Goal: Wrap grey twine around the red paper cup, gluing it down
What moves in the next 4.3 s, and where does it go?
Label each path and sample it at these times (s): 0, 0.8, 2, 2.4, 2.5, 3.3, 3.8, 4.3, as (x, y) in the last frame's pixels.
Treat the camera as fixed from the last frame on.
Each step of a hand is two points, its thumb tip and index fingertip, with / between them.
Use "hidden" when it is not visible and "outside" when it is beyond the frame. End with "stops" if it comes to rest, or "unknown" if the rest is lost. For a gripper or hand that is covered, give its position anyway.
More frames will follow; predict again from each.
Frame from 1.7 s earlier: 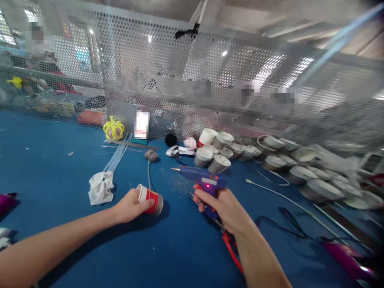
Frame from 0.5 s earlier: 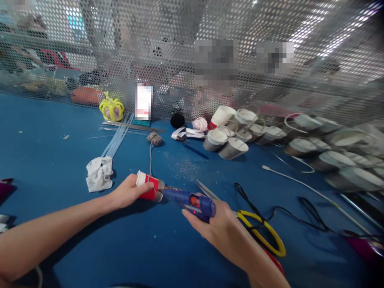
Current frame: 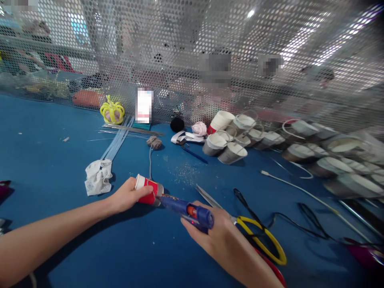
blue hot glue gun: (190, 212) (192, 207) hidden (193, 203) (192, 203) (194, 207) (193, 209) (193, 212)
left hand: (155, 187)/(157, 195) (156, 191)/(161, 197) (155, 196)/(151, 208) (154, 199)/(149, 210) (154, 199)/(148, 210) (155, 196)/(159, 205) (155, 195)/(161, 200) (156, 193)/(160, 201)

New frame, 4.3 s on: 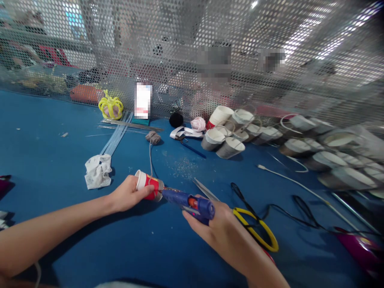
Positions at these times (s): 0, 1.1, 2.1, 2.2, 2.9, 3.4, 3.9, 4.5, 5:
red paper cup: (149, 186) (150, 188) (151, 188) (151, 188) (151, 191) (154, 201) (152, 205) (154, 209) (154, 208)
blue hot glue gun: (191, 203) (192, 199) (190, 188) (199, 179) (206, 168) (210, 172) stops
grey twine: (151, 158) (151, 158) (151, 158) (151, 158) (151, 158) (163, 162) (173, 162) (168, 164) (164, 165)
left hand: (155, 186)/(159, 193) (154, 190)/(155, 199) (153, 192)/(146, 202) (153, 191)/(143, 201) (154, 192)/(145, 203) (155, 207)/(145, 216) (157, 201)/(151, 207) (158, 208)/(149, 215) (156, 211)/(147, 218)
right hand: (190, 210)/(194, 217) (192, 204)/(188, 210) (183, 194)/(188, 201) (191, 186)/(194, 189) (205, 168)/(205, 172) (155, 181)/(154, 183) (175, 171)/(168, 177) (171, 173)/(166, 180) (166, 176)/(163, 185)

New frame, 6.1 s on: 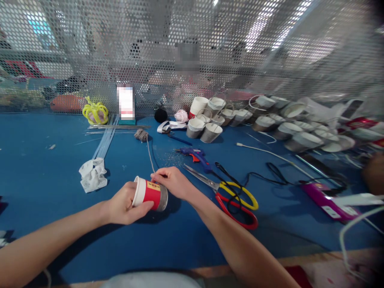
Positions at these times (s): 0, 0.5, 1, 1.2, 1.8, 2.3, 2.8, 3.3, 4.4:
red paper cup: (151, 194) (149, 193) (142, 181) (142, 181) (143, 179) (145, 172) (141, 182) (146, 184) (146, 179)
blue hot glue gun: (196, 154) (196, 154) (196, 154) (196, 154) (196, 154) (196, 154) (196, 154) (196, 154) (188, 164)
left hand: (151, 203)/(139, 211) (150, 192)/(146, 201) (145, 170)/(146, 175) (145, 171)/(147, 176) (147, 180)/(157, 181) (146, 176)/(151, 175) (152, 178)/(149, 183) (153, 181)/(150, 185) (151, 176)/(150, 179)
right hand: (151, 175)/(152, 184) (149, 175)/(154, 187) (148, 190)/(151, 169) (149, 186)/(151, 170) (152, 178)/(153, 168) (152, 176)/(154, 162) (154, 174)/(136, 174) (201, 145)/(200, 144) (179, 172)/(175, 176)

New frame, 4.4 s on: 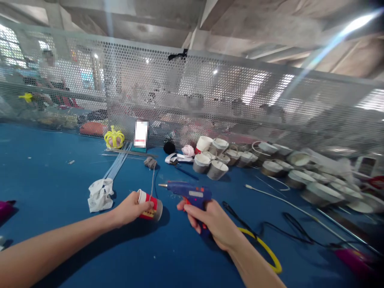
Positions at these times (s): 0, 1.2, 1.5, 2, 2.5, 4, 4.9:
blue hot glue gun: (193, 196) (187, 217) (186, 217) (184, 217) (183, 219) (184, 226) (183, 230)
right hand: (184, 202)/(180, 207) (175, 223)/(184, 232) (173, 223)/(183, 231) (172, 223)/(181, 231) (171, 224)/(177, 229) (174, 232)/(183, 240) (174, 235)/(182, 243)

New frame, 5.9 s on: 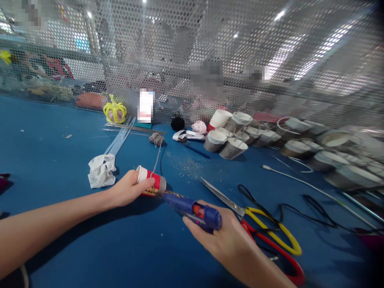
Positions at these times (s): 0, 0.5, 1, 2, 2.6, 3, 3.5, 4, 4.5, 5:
blue hot glue gun: (194, 211) (199, 203) (198, 199) (199, 201) (200, 205) (200, 208) (195, 212) (198, 209) (200, 203) (198, 199)
left hand: (155, 179)/(156, 191) (156, 182)/(158, 191) (157, 184)/(156, 195) (156, 185)/(157, 195) (157, 185)/(161, 193) (156, 184)/(159, 192) (156, 181)/(157, 191) (156, 182)/(159, 191) (157, 186)/(161, 194) (157, 189)/(156, 198)
right hand: (187, 216)/(197, 227) (187, 209)/(197, 220) (186, 205)/(197, 220) (187, 207)/(195, 217) (187, 214)/(198, 221) (187, 216)/(197, 224) (188, 219)/(198, 227) (189, 214)/(196, 225) (189, 210)/(202, 223) (186, 204)/(197, 216)

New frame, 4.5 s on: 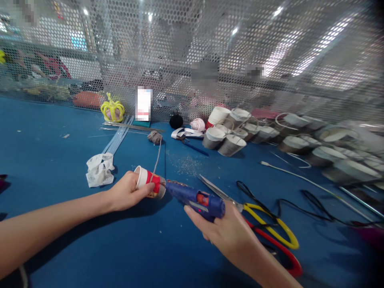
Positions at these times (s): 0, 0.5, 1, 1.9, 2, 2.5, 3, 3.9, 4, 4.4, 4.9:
red paper cup: (151, 182) (151, 184) (151, 183) (150, 181) (150, 181) (150, 184) (150, 184) (156, 205) (157, 207) (158, 211) (159, 212)
blue hot glue gun: (198, 200) (196, 196) (197, 198) (208, 191) (216, 183) (206, 159) (204, 167) stops
grey twine: (158, 157) (158, 157) (158, 157) (158, 157) (158, 157) (158, 157) (156, 157) (173, 159) (174, 160) (169, 164) (166, 166)
left hand: (155, 184)/(159, 192) (155, 187)/(155, 196) (154, 183)/(157, 191) (153, 179)/(151, 189) (153, 179)/(151, 189) (154, 184)/(147, 193) (153, 186)/(145, 197) (160, 200)/(153, 208) (161, 203)/(153, 213) (161, 211)/(155, 221) (162, 216)/(154, 225)
right hand: (187, 207)/(201, 220) (184, 202)/(195, 212) (184, 205)/(198, 214) (192, 200)/(199, 205) (199, 192)/(205, 198) (202, 159)/(209, 170) (156, 165)/(160, 178) (177, 166)/(177, 173) (175, 166)/(176, 174) (170, 169)/(174, 180) (168, 174)/(170, 184)

